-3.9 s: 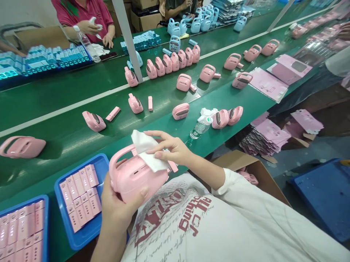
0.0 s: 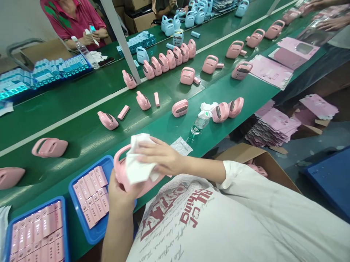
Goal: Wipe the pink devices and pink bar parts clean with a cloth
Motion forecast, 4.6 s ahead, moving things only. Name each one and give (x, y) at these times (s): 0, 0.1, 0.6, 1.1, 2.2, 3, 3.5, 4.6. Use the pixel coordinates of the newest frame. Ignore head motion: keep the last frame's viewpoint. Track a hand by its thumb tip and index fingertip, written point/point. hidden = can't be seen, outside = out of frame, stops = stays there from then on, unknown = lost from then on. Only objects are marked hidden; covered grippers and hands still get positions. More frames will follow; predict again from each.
white wiping cloth: (140, 160) (156, 145) (137, 146) (137, 166) (133, 149) (152, 139) (138, 153) (143, 138)
pink speaker with handle: (134, 173) (136, 171) (145, 166) (127, 151) (129, 164) (134, 171) hidden (131, 164)
left hand: (142, 178)/(128, 156) (137, 179)/(126, 158) (148, 173)/(133, 153) (116, 158)/(131, 148) (125, 178)/(129, 155) (114, 188)/(114, 162) unknown
right hand: (155, 169)/(137, 161) (164, 150)/(146, 148) (145, 142)/(133, 141) (146, 182)/(131, 183) (135, 165)/(120, 160) (158, 152)/(144, 139) (146, 179)/(129, 171) (140, 133)/(134, 140)

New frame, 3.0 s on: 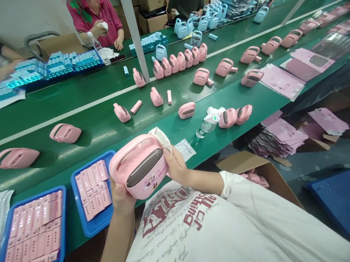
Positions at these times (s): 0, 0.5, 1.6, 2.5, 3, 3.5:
white wiping cloth: (161, 138) (147, 149) (151, 136) (155, 139) (173, 146) (169, 149)
pink speaker with handle: (141, 167) hidden (135, 160) (139, 157) (103, 140) (83, 131)
right hand: (166, 151)/(152, 137) (154, 177)/(136, 166) (149, 131)/(141, 136) (155, 143)/(149, 143) (170, 147)/(169, 145) (168, 149)/(169, 148)

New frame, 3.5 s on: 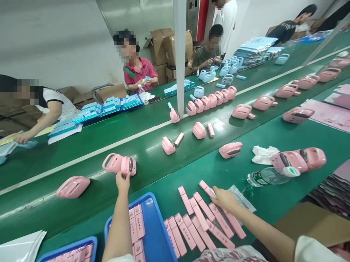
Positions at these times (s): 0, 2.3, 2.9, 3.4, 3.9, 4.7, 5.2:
white wiping cloth: (214, 195) (221, 201) (207, 216) outside outside (232, 239) (243, 212)
pink speaker with handle: (128, 166) (148, 169) stops
pink speaker with handle: (112, 163) (224, 235) (196, 259) outside outside outside outside
pink bar part: (207, 188) (160, 166) stops
left hand: (129, 169)/(127, 169) outside/(205, 223) outside/(177, 230) outside/(159, 252) outside/(174, 258) outside/(180, 236) outside/(227, 244)
right hand: (214, 196)/(214, 193) (217, 210)/(206, 202) (208, 226)/(201, 223) outside outside unknown

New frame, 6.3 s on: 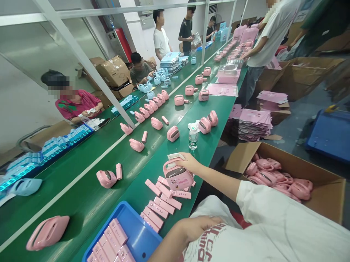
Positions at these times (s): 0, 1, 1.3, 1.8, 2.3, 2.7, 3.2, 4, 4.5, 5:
white wiping cloth: (174, 156) (176, 156) (169, 170) (160, 183) (156, 198) (162, 181) (160, 215) (168, 202) (167, 180) (156, 206)
pink speaker with handle: (178, 175) (179, 175) (175, 191) (149, 193) (143, 194) (160, 207) (162, 222) (162, 221) (158, 220) (149, 219)
left hand: (218, 249)/(238, 248) (206, 216)/(207, 208) (175, 202)/(167, 190) (163, 199)/(152, 188) (159, 204)/(145, 192) (164, 220)/(152, 196) (172, 226)/(161, 204) (174, 238)/(153, 214) (166, 231)/(147, 217) (163, 220)/(145, 213)
right hand: (175, 163)/(169, 157) (176, 163)/(170, 155) (170, 175)/(166, 170) (164, 207)/(152, 192) (171, 208)/(153, 203) (170, 163)/(156, 173) (156, 210)/(156, 212) (161, 196)/(156, 194) (163, 173)/(165, 171) (166, 223)/(149, 225)

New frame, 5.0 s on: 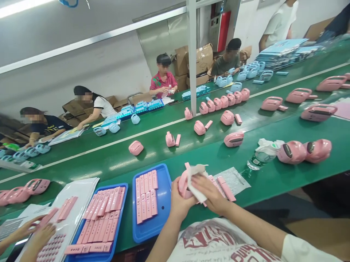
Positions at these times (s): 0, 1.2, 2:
white wiping cloth: (196, 180) (208, 164) (208, 164)
pink speaker with handle: (186, 184) (185, 170) (187, 175)
left hand: (197, 194)/(184, 178) (171, 166)/(181, 163) (174, 168)/(185, 166)
right hand: (198, 198)/(187, 187) (207, 180)/(195, 166) (212, 169)/(192, 174)

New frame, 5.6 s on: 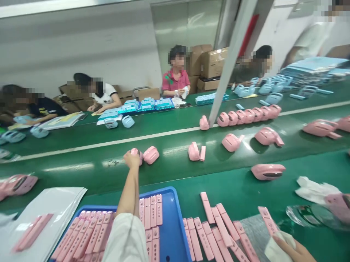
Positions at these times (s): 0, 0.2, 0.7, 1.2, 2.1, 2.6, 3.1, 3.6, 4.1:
white wiping cloth: hidden (255, 226) (229, 200) (179, 185) (215, 257) (228, 233) outside (289, 261) outside
pink speaker with handle: (151, 155) (151, 155) (163, 190) outside outside outside outside hidden hidden
pink bar part: hidden (242, 202) (216, 183) (157, 167) stops
left hand: (139, 151)/(135, 150) (152, 149)/(149, 147) (156, 191)/(157, 183) outside/(158, 250) outside/(197, 256) outside/(196, 244) outside/(193, 242) outside/(195, 233) unknown

